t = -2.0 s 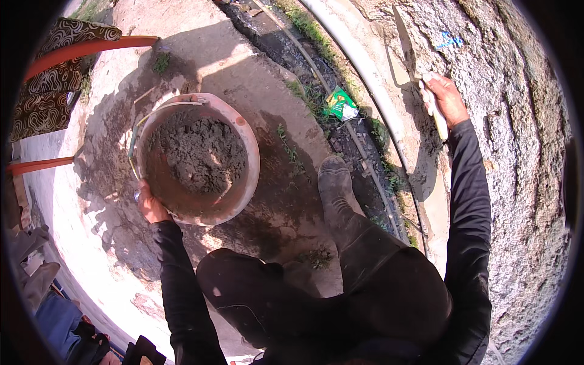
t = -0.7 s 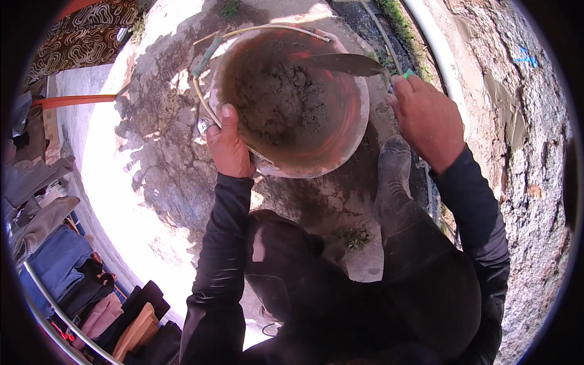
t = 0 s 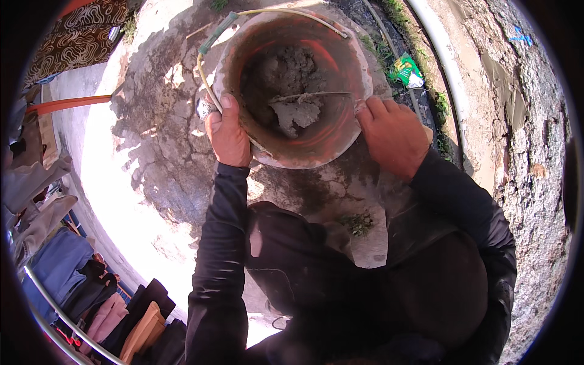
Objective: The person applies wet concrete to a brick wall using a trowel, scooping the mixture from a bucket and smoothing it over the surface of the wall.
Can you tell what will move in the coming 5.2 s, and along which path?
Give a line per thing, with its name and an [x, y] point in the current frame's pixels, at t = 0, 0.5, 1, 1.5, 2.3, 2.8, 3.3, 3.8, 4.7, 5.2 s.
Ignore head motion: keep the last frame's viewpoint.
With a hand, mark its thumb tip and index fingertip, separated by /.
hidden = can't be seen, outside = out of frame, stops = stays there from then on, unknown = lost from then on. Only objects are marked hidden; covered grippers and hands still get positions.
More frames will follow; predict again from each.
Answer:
pale orange plastic bucket: [292, 91] [328, 89] [327, 81] [271, 86] [243, 81] [234, 72] [262, 77] [297, 72] [293, 94] [312, 92]
metal trowel with wooden handle: [315, 96] [370, 57] [329, 129] [343, 107] [503, 187] [490, 195] [497, 201] [496, 185] [511, 197] [510, 168]
left hand: [226, 96]/[237, 106] [297, 88]/[299, 97] [273, 81]/[278, 80] [206, 105]/[217, 111] [195, 107]/[203, 104] [157, 82]/[159, 97] [211, 29]/[189, 50] outside/[219, 4] [247, 2]/[204, 7] outside/[215, 3]
right hand: [366, 127]/[364, 111] [396, 82]/[403, 80] [349, 143]/[353, 147] [369, 136]/[378, 128] [500, 210]/[496, 213] [473, 218]/[475, 217] [486, 222]/[487, 219] [485, 206]/[486, 203] [499, 223]/[500, 218] [500, 194]/[500, 191]

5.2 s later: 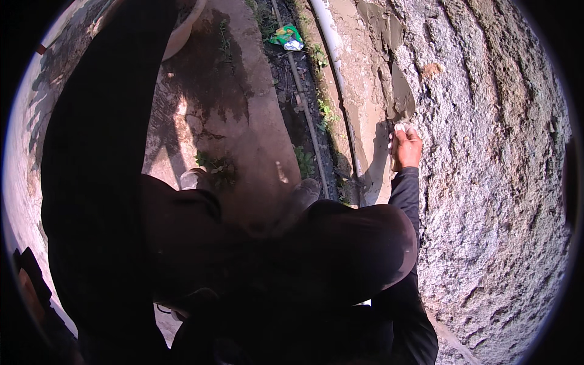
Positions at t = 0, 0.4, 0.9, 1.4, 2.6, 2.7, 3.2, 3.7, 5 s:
pale orange plastic bucket: [185, 23] [185, 21] [181, 23] [179, 31] [180, 21] [156, 28] [155, 14] [147, 20] [168, 12]
metal trowel with wooden handle: [402, 99] [390, 93] [381, 96] [403, 95] [412, 158] [395, 127] [388, 153] [342, 56] [374, 105]
right hand: [397, 128]/[396, 127] [382, 122]/[382, 122] [374, 126]/[380, 124] [396, 126]/[395, 125] [397, 185]/[397, 183] [382, 160]/[381, 157] [379, 183]/[378, 181] [343, 77]/[344, 77] [368, 131]/[372, 132]

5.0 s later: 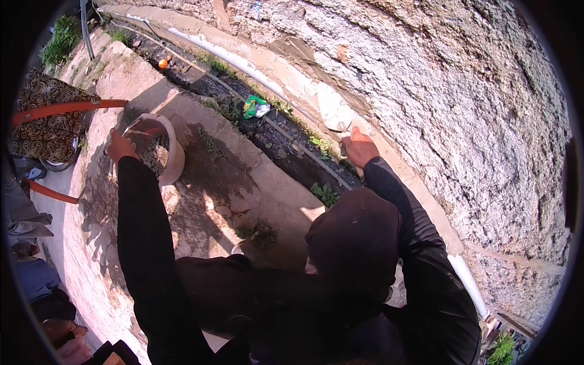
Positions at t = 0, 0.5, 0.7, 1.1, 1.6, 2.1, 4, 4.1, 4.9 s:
pale orange plastic bucket: [153, 149] [146, 153] [151, 149] [148, 152] [143, 158] [143, 159] [135, 160] [148, 154] [134, 159]
metal trowel with wooden handle: [336, 112] [357, 132] [385, 155] [327, 107] [367, 171] [352, 154] [392, 167] [409, 188] [414, 206]
left hand: [111, 128]/[122, 133] [104, 142]/[114, 147] [108, 136]/[118, 142] [103, 133]/[111, 142] [102, 146]/[107, 155] [95, 151]/[99, 156] [100, 143]/[104, 152] [114, 134]/[116, 145] [97, 147]/[98, 155]
right hand: [345, 136]/[353, 134] [371, 152]/[377, 151] [395, 176]/[400, 175] [340, 125]/[345, 124] [363, 200]/[371, 195] [354, 177]/[359, 168] [410, 188]/[414, 190] [422, 206]/[426, 208] [417, 229]/[421, 229]

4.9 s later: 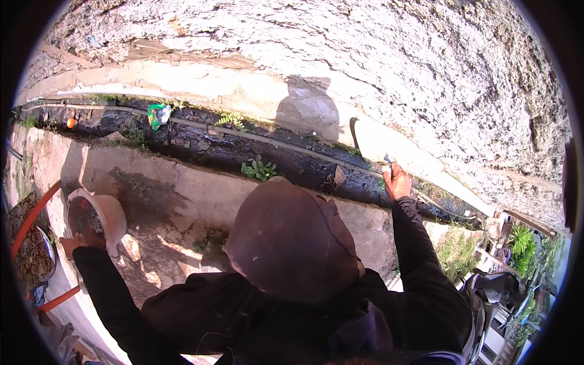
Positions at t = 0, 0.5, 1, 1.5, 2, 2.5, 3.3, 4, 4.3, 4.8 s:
pale orange plastic bucket: [95, 220] [96, 217] [100, 210] [96, 212] [103, 208] [103, 213] [91, 205] [89, 201] [102, 213] [117, 218]
metal trowel with wooden handle: [374, 143] [376, 138] [335, 135] [250, 89] [298, 89] [157, 119] [131, 165] [118, 195] [108, 215] [97, 46]
left hand: [63, 233]/[68, 237] [61, 233]/[68, 235] [63, 225]/[69, 227] [58, 222]/[68, 222] [80, 240]/[91, 245] [95, 249]/[94, 241] [91, 200]/[86, 195] [83, 228]/[84, 222] [89, 252]/[97, 246] [104, 259]/[110, 256]
right hand: [386, 169]/[391, 166] [388, 163]/[387, 163] [364, 146]/[371, 144] [271, 102]/[280, 97] [327, 108]/[333, 103] [191, 121]/[197, 110] [125, 147]/[132, 142] [126, 191]/[129, 175] [117, 207]/[121, 193] [106, 45]/[112, 51]

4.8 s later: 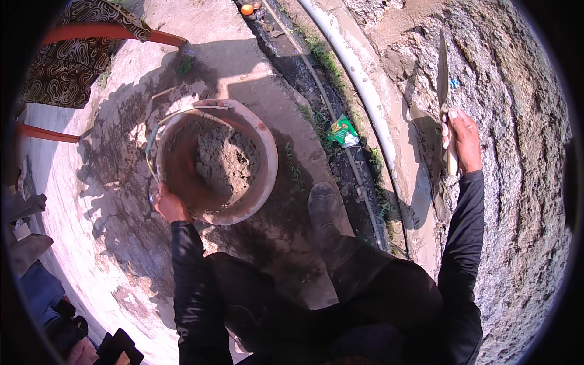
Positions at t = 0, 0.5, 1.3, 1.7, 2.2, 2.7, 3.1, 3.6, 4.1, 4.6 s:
pale orange plastic bucket: [217, 162] [215, 166] [253, 153] [213, 162] [214, 161] [217, 160] [215, 162] [216, 162] [216, 161] [211, 163]
metal trowel with wooden handle: [443, 87] [381, 106] [262, 186] [271, 189] [441, 121] [391, 88] [432, 95] [428, 104] [398, 114] [394, 116]
left hand: [160, 183]/[167, 185] [158, 185]/[170, 190] [203, 167]/[206, 156] [162, 186]/[173, 180] [157, 184]/[169, 190] [158, 181]/[170, 188] [156, 186]/[168, 194] [156, 185]/[167, 192] [158, 182]/[170, 190] [154, 185]/[167, 183]
right hand: [451, 112]/[445, 119] [392, 141]/[394, 136] [301, 198]/[301, 189] [320, 212]/[326, 197] [445, 139]/[439, 139] [394, 120]/[394, 115] [429, 132]/[429, 124] [422, 143]/[425, 132] [404, 147]/[401, 144] [406, 140]/[406, 137]

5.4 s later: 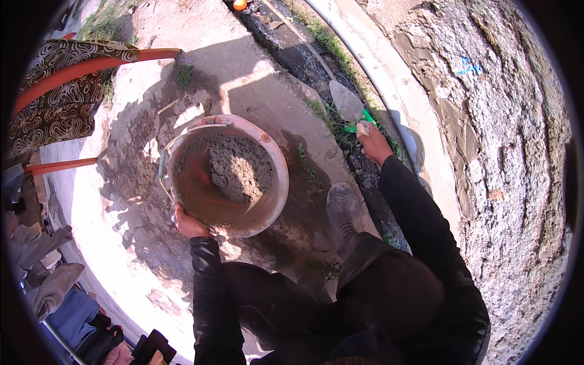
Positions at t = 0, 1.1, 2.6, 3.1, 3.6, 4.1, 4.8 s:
pale orange plastic bucket: [228, 176] [242, 191] [237, 170] [247, 179] [249, 172] [266, 174] [269, 171]
metal trowel with wooden handle: [348, 104] [303, 52] [240, 136] [265, 173] [253, 179] [291, 178] [307, 201]
left hand: [176, 204]/[186, 202] [185, 216]/[199, 223] [188, 198]/[201, 196] [224, 202]/[222, 184] [222, 193]/[221, 179] [262, 188]/[265, 176] [269, 180]/[260, 160]
right hand: [359, 133]/[363, 126] [318, 61]/[318, 66] [287, 142]/[279, 128] [294, 176]/[295, 166] [290, 182]/[291, 176] [312, 189]/[320, 181] [329, 202]/[336, 198]

